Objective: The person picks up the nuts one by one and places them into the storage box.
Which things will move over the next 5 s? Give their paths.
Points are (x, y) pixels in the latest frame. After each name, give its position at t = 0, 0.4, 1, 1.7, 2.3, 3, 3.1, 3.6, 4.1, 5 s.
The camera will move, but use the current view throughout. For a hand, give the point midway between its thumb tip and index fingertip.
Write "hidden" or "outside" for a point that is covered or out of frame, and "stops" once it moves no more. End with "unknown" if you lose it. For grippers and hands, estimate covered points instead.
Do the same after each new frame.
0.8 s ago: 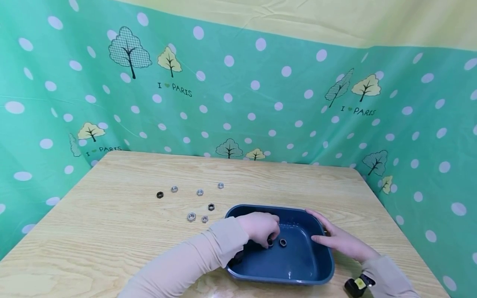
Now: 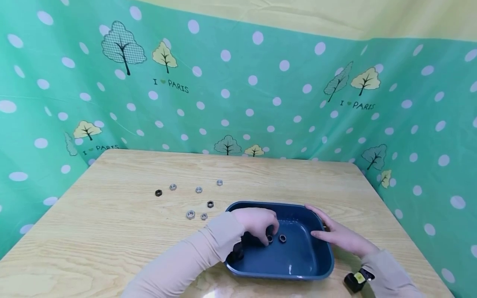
left hand: (269, 244) (274, 236) (276, 232) (277, 226) (262, 217) (229, 201) (225, 199) (201, 194) (184, 192) (157, 187)

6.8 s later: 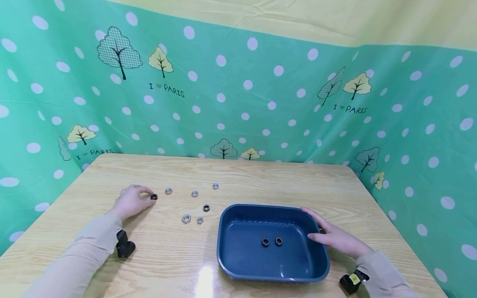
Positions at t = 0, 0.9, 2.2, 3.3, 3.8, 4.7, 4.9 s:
black hex nut: (154, 197) (154, 196) (153, 192) (164, 187) (174, 184) (192, 184) (196, 184)
left hand: (149, 199) (149, 200) (148, 194) (158, 190) (168, 188) (186, 188) (191, 188)

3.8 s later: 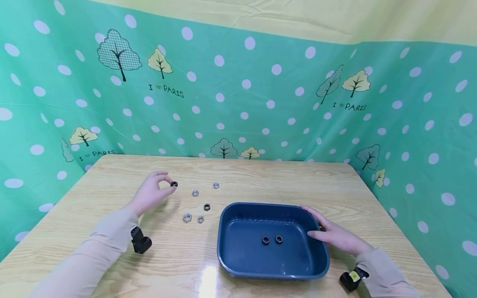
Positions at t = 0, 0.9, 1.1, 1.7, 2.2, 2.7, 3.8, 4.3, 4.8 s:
black hex nut: (174, 184) (191, 183) (195, 183) (205, 184) (210, 183) (221, 180) (260, 185) (266, 187) (267, 190)
left hand: (168, 188) (186, 187) (191, 187) (201, 188) (206, 187) (218, 184) (258, 190) (264, 192) (265, 194)

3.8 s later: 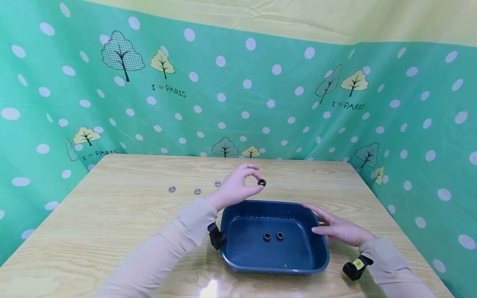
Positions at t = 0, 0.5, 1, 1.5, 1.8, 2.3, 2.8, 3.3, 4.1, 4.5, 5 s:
black hex nut: (262, 182) (267, 184) (268, 187) (273, 191) (279, 195) (287, 211) (287, 228) (282, 240) (274, 249) stops
left hand: (259, 187) (265, 189) (266, 191) (271, 194) (277, 199) (286, 215) (287, 231) (279, 245) (273, 252) stops

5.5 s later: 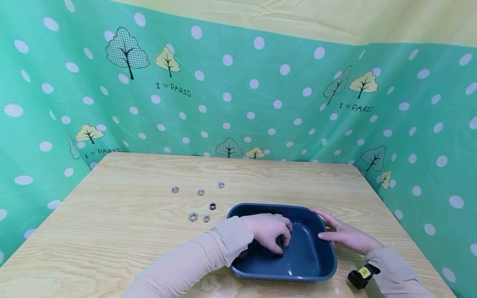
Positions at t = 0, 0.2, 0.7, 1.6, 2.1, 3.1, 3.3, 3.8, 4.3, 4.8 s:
left hand: (281, 253) (283, 250) (285, 244) (276, 212) (251, 199) (230, 205) (223, 206) (209, 204) (194, 204) (191, 213)

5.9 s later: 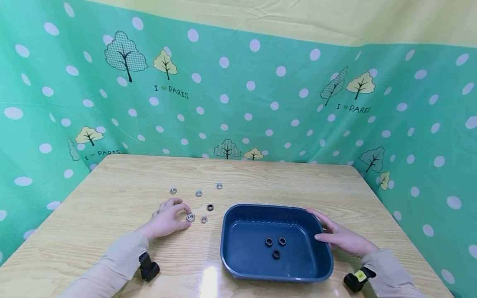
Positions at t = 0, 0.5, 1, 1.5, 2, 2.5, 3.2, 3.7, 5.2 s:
large silver hex nut: (191, 218) (191, 218) (190, 218) (190, 216) (191, 216) (190, 212) (193, 207) (200, 201) (249, 192)
left hand: (186, 222) (186, 223) (186, 223) (187, 222) (186, 221) (185, 217) (188, 211) (196, 206) (246, 197)

